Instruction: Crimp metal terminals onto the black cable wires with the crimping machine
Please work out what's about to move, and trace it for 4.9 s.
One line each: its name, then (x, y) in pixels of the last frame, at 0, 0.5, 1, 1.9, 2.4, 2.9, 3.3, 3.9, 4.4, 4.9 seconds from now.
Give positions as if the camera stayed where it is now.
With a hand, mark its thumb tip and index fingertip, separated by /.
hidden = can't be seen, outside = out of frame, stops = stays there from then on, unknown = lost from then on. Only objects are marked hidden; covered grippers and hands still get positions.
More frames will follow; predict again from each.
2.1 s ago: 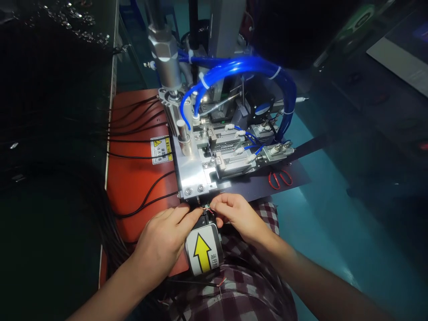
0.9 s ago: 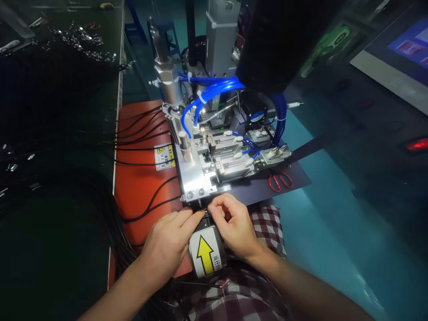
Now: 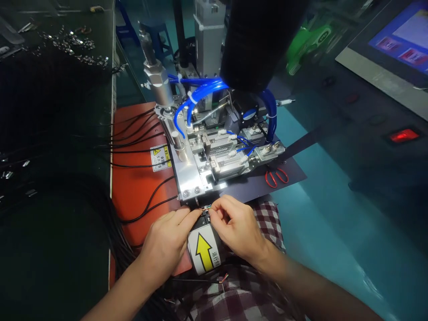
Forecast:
black cable with stripped wire ends: (203, 210) (203, 211) (203, 211) (207, 211) (208, 217) (209, 214) (207, 220) (196, 221) (153, 227) (153, 227)
left hand: (191, 221)/(202, 212) (186, 223)/(201, 211) (184, 232)/(202, 211) (189, 224)/(202, 211) (190, 223)/(203, 210) (192, 226)/(204, 210) (186, 226)/(201, 213) (175, 248)/(176, 221) (169, 252)/(177, 221) (169, 242)/(176, 220)
right hand: (213, 209)/(213, 217) (208, 202)/(211, 210) (207, 201)/(212, 212) (208, 202)/(211, 213) (208, 203)/(212, 214) (207, 202)/(212, 213) (211, 199)/(213, 213) (208, 202)/(212, 213) (225, 197)/(220, 208) (234, 200)/(230, 210)

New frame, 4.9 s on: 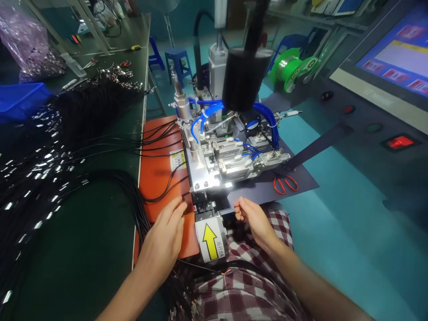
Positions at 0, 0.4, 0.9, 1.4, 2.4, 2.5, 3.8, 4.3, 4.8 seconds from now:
black cable with stripped wire ends: (204, 267) (205, 257) (213, 231) (213, 220) (217, 225) (217, 227) (214, 226) (215, 224) (217, 229)
left hand: (182, 226)/(188, 210) (192, 258)/(204, 256) (214, 237)/(216, 229) (212, 225)/(215, 211) (220, 225)/(219, 229) (221, 227)/(220, 229) (218, 225)/(216, 226) (218, 224)/(216, 226) (222, 230)/(221, 232)
right hand: (239, 198)/(236, 208) (243, 210)/(239, 223) (222, 224)/(222, 227) (225, 216)/(223, 220) (225, 220)/(225, 227) (225, 217)/(227, 224) (219, 226)/(222, 229) (225, 222)/(224, 221) (228, 230)/(229, 234)

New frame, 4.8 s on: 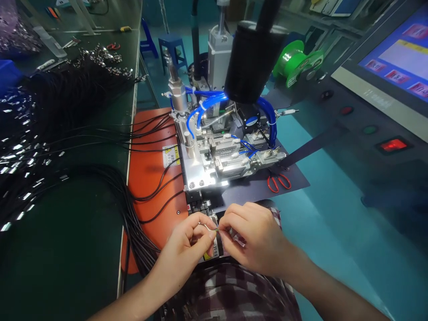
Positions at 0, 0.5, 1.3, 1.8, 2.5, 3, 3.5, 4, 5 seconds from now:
black cable with stripped wire ends: (211, 228) (211, 228) (209, 227) (208, 225) (207, 218) (206, 203) stops
left hand: (218, 230)/(217, 232) (216, 228)/(213, 235) (212, 224)/(210, 232) (215, 227)/(215, 229) (208, 221)/(204, 219) (197, 212)/(207, 206) stops
right hand: (224, 231)/(225, 234) (221, 231)/(220, 230) (214, 225)/(215, 227) (214, 223)/(220, 232) (213, 213)/(218, 221) (212, 201)/(216, 206) stops

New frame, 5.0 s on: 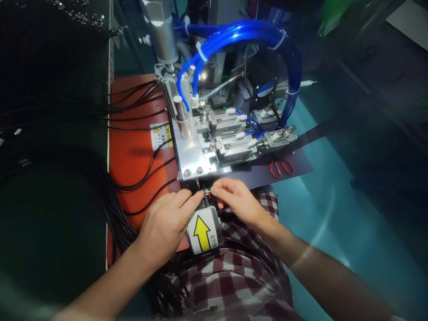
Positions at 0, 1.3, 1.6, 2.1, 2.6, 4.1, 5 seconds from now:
black cable with stripped wire ends: (203, 192) (203, 193) (202, 195) (203, 193) (201, 194) (201, 194) (195, 199)
left hand: (193, 205)/(204, 194) (190, 204)/(202, 195) (189, 202)/(201, 196) (189, 202)/(201, 195) (188, 202)/(200, 198) (188, 202)/(200, 197) (158, 217)/(178, 199)
right hand: (211, 188)/(215, 196) (214, 189)/(213, 195) (215, 191)/(216, 197) (215, 192)/(215, 199) (204, 188)/(204, 193) (210, 188)/(211, 193) (209, 187)/(212, 196)

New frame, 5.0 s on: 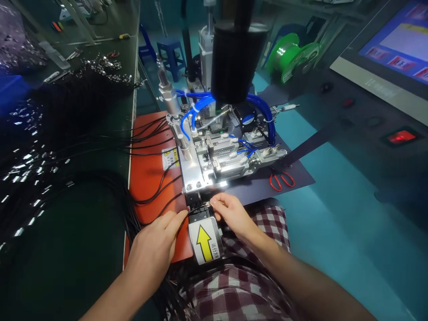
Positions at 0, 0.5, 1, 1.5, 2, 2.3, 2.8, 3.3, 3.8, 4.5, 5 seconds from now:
black cable with stripped wire ends: (198, 209) (197, 209) (204, 205) (196, 209) (195, 209) (170, 195) stops
black cable with stripped wire ends: hidden hidden hidden hidden hidden hidden hidden (188, 234) (207, 228) (211, 220) (215, 223)
left hand: (169, 225)/(185, 211) (173, 230)/(189, 208) (192, 220)/(201, 205) (181, 240)/(181, 214) (179, 239)/(180, 214) (178, 238)/(179, 214) (164, 200)/(173, 194) (161, 236)/(168, 240) (195, 244)/(195, 246) (213, 224)/(218, 213) (220, 226)/(219, 225)
right hand: (210, 199)/(213, 207) (209, 199)/(213, 207) (210, 199)/(214, 206) (210, 200)/(213, 208) (209, 201)/(213, 209) (222, 195)/(219, 203) (229, 202)/(230, 211) (233, 213)/(233, 220) (220, 226)/(221, 227) (217, 222)/(219, 227) (223, 220)/(226, 223)

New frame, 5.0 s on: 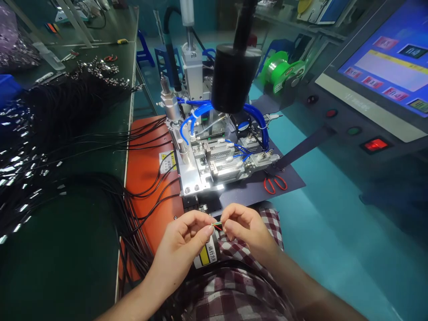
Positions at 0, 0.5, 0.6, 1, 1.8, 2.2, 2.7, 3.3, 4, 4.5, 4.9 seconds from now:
black cable with stripped wire ends: (213, 225) (213, 225) (214, 224) (214, 225) (214, 226) (220, 236) (216, 227) (213, 226) stops
left hand: (218, 228)/(217, 227) (217, 228)/(217, 228) (217, 228)/(217, 228) (218, 226)/(216, 227) (218, 228)/(217, 229) (226, 237)/(223, 239) (217, 227)/(215, 234) (214, 225)/(211, 233) stops
right hand: (221, 222)/(224, 225) (220, 224)/(222, 229) (220, 222)/(223, 231) (222, 222)/(222, 230) (221, 222)/(223, 230) (222, 225)/(228, 232) (223, 221)/(224, 223) (216, 229)/(219, 231) stops

